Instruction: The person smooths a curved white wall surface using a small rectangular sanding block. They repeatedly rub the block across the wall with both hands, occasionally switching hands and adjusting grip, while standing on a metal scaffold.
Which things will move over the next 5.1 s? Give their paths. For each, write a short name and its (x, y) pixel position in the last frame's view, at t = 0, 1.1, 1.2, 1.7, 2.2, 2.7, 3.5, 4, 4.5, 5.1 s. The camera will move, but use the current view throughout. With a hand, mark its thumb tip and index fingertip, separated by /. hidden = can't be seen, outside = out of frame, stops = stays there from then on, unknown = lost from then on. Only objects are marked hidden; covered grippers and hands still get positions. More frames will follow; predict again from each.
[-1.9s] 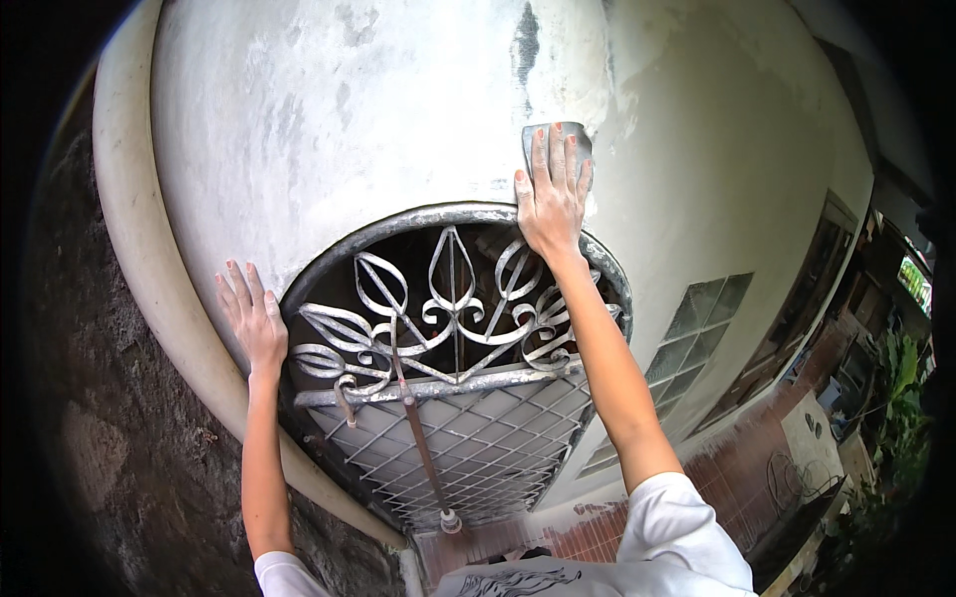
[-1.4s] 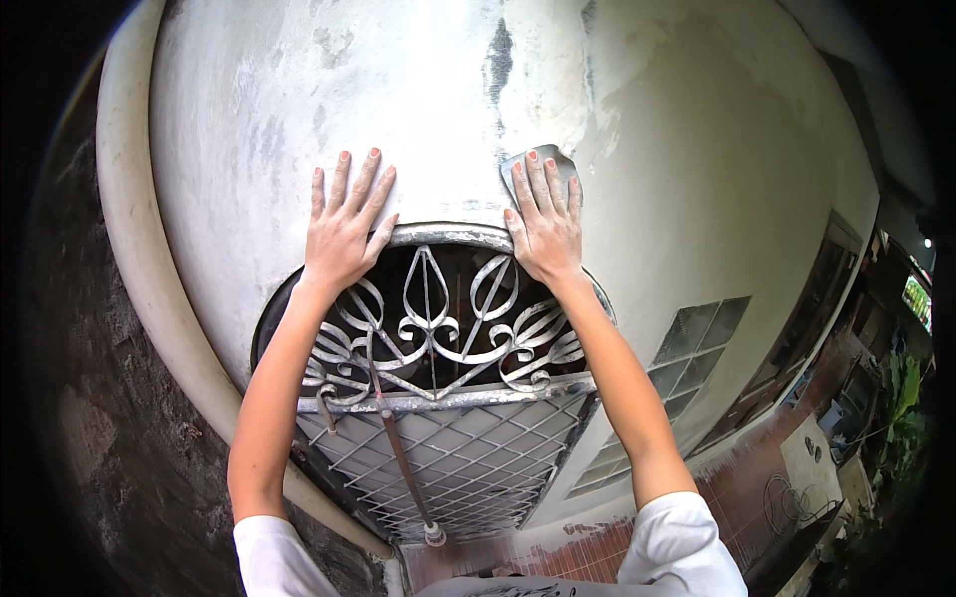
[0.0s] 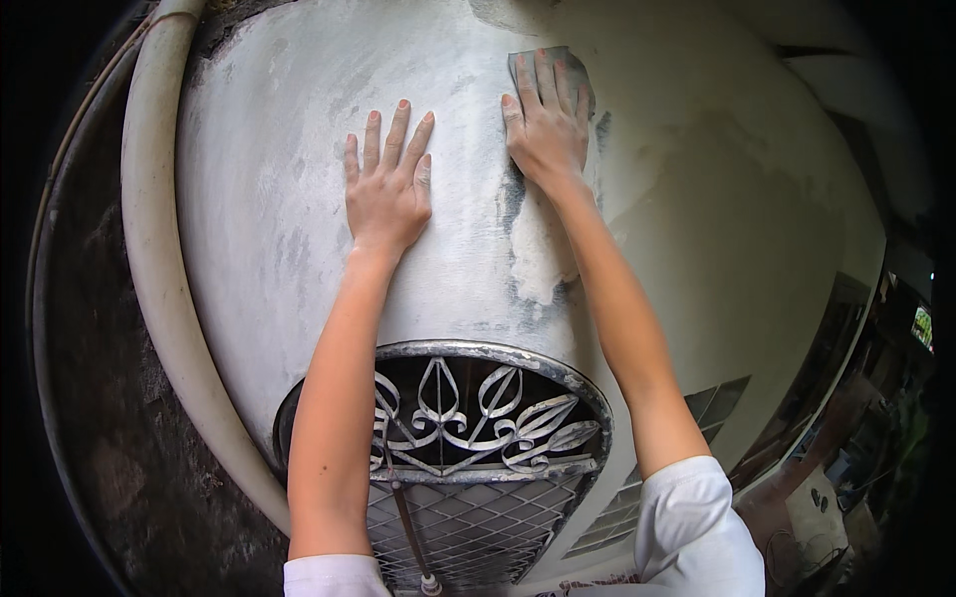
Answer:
gray sandpaper sheet: (550, 79) (588, 49) (600, 41) (576, 67) (514, 263) (534, 267) (294, 110) (237, 142) (259, 22) (226, 222)
right hand: (507, 98)/(521, 59) (554, 55)/(570, 25) (569, 36)/(579, 9) (549, 82)/(551, 44) (497, 298)/(484, 256) (520, 303)/(503, 267) (281, 152)/(263, 117) (232, 176)/(213, 150) (242, 47)/(241, 21) (220, 273)/(210, 245)

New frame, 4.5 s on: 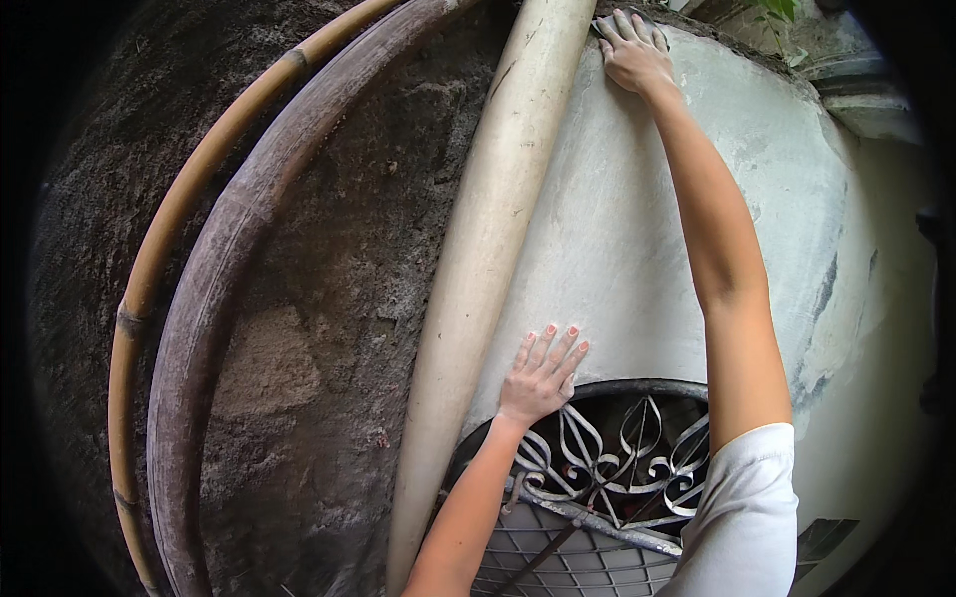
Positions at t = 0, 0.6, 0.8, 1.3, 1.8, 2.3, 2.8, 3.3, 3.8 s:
gray sandpaper sheet: (624, 28) (558, 191) (531, 265) (482, 396) (487, 391) (740, 339) (810, 441) (638, 312) (477, 369)
left hand: (565, 371)/(585, 342) (553, 372)/(566, 338) (505, 405)/(500, 374) (471, 460)/(471, 439) (457, 453)/(460, 434) (571, 414)/(576, 389) (575, 370)/(574, 331) (521, 431)/(505, 397) (496, 445)/(474, 418)
right hand: (605, 41)/(602, 16) (527, 236)/(522, 203) (506, 316)/(495, 286) (479, 431)/(458, 407) (499, 422)/(473, 410) (713, 367)/(710, 334) (792, 440)/(814, 421) (607, 344)/(603, 305) (483, 409)/(462, 387)

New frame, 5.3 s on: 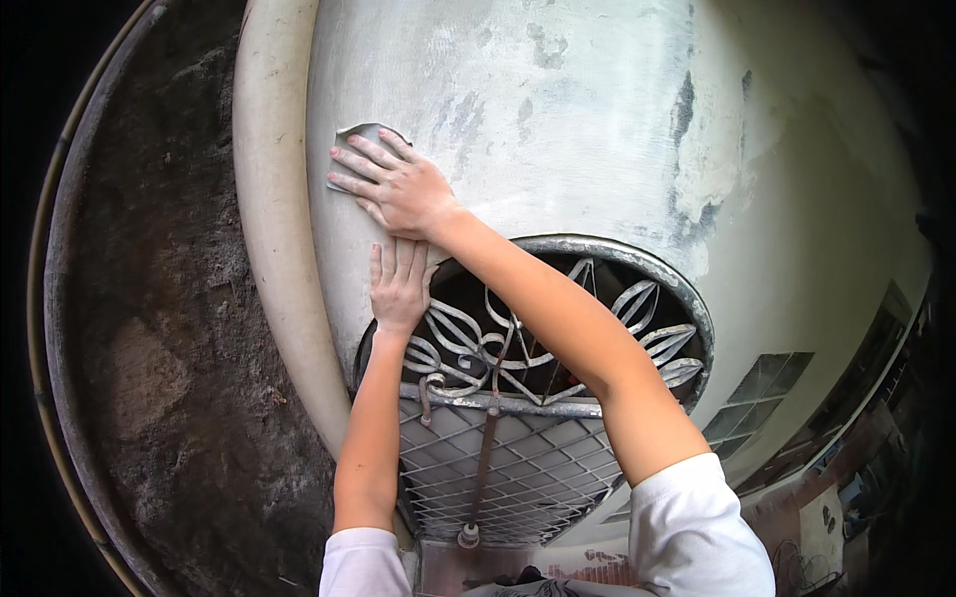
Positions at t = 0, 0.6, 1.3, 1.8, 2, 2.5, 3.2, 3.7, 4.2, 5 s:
gray sandpaper sheet: (367, 155) (722, 184) (730, 216) (721, 221) (709, 212) (511, 88) (425, 123) (725, 153) (649, 102) (748, 171)
left hand: (430, 265)/(420, 236) (453, 293)/(461, 259) (570, 266)/(564, 260) (575, 264)/(552, 257) (569, 270)/(547, 261) (585, 287)/(565, 269) (595, 290)/(577, 273) (589, 276)/(566, 269) (585, 277)/(563, 270) (579, 273)/(559, 268)
right hand: (355, 202)/(330, 174) (694, 192)/(711, 161) (703, 228)/(721, 195) (693, 233)/(717, 200) (677, 226)/(697, 189) (479, 123)/(475, 75) (410, 168)/(385, 132) (700, 162)/(712, 131) (611, 114)/(628, 76) (720, 177)/(734, 146)

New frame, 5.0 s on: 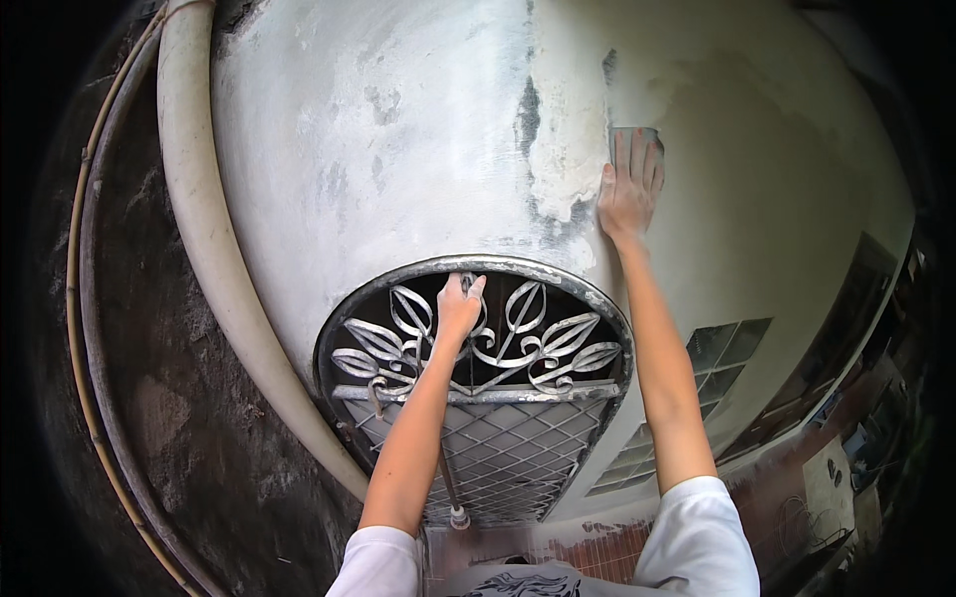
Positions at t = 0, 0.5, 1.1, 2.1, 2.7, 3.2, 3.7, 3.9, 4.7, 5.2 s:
gray sandpaper sheet: (636, 152) (512, 108) (630, 120) (334, 89) (245, 94) (245, 80) (265, 21) (241, 123) (268, 162) outside
left hand: (482, 277)/(467, 274) (479, 278)/(463, 275) (473, 277)/(459, 270) (496, 290)/(483, 280) (498, 288)/(485, 285) (499, 285)/(487, 284) (496, 285)/(483, 282) stops
right hand: (606, 164)/(617, 130) (474, 138)/(479, 98) (599, 140)/(608, 104) (313, 130)/(304, 95) (246, 125)/(231, 108) (241, 115)/(227, 100) (253, 59)/(239, 43) (241, 162)/(231, 149) (284, 191)/(263, 191) (278, 38)/(261, 26)

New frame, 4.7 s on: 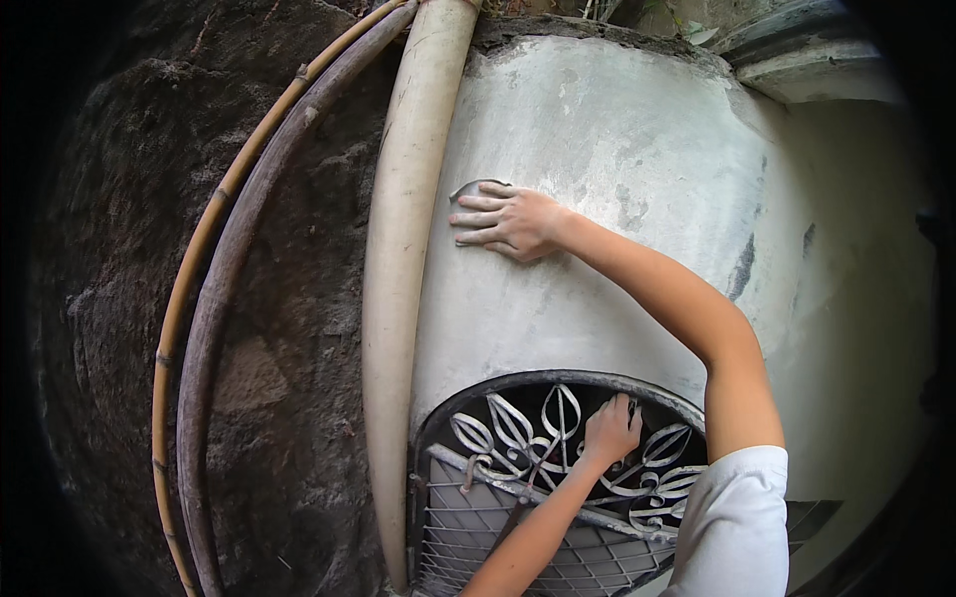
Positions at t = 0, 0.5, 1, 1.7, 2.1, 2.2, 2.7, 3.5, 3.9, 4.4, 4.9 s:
gray sandpaper sheet: (480, 204) (543, 52) (455, 171) (538, 295) (620, 405) (607, 407) (472, 170) (498, 55) (700, 135) (832, 197) (737, 120)
left hand: (638, 410)/(624, 404) (636, 409)/(624, 401) (635, 407)/(623, 403) (630, 403)/(618, 396) (571, 368)/(609, 363) (609, 394)/(621, 384) (478, 181)/(487, 150) (518, 65)/(504, 40) (716, 166)/(724, 130) (835, 229)/(848, 203) (746, 147)/(758, 116)
right hand: (487, 242)/(461, 230) (525, 87)/(508, 66) (451, 200)/(433, 189) (538, 327)/(517, 310) (648, 378)/(639, 350) (632, 379)/(628, 353) (735, 474)/(749, 463) (717, 490)/(743, 474) (709, 495)/(734, 472) (712, 485)/(724, 466) (710, 488)/(728, 466)

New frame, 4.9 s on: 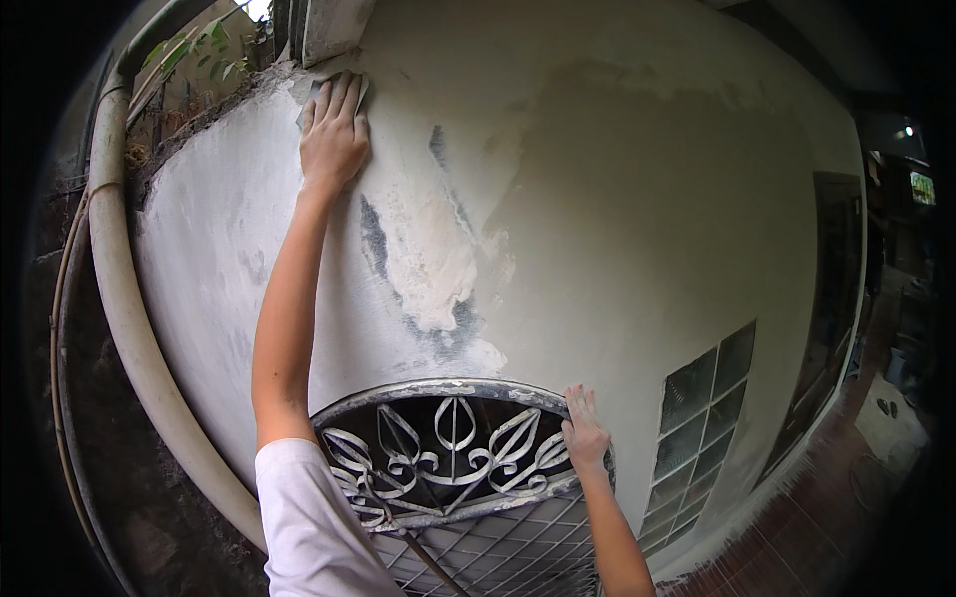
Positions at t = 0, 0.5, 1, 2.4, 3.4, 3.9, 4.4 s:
gray sandpaper sheet: (333, 99) (187, 170) (324, 104) (177, 184) (190, 188) (303, 92) (159, 206)
left hand: (356, 113)/(354, 76) (204, 145)/(183, 138) (344, 121)/(343, 85) (194, 176)/(181, 156) (208, 170)/(184, 164) (345, 86)/(328, 62) (177, 190)/(158, 176)
right hand: (571, 417)/(568, 389) (578, 419)/(581, 386) (581, 420)/(584, 385) (579, 420)/(580, 390) (576, 420)/(577, 394) (577, 423)/(578, 397) (580, 422)/(589, 396)

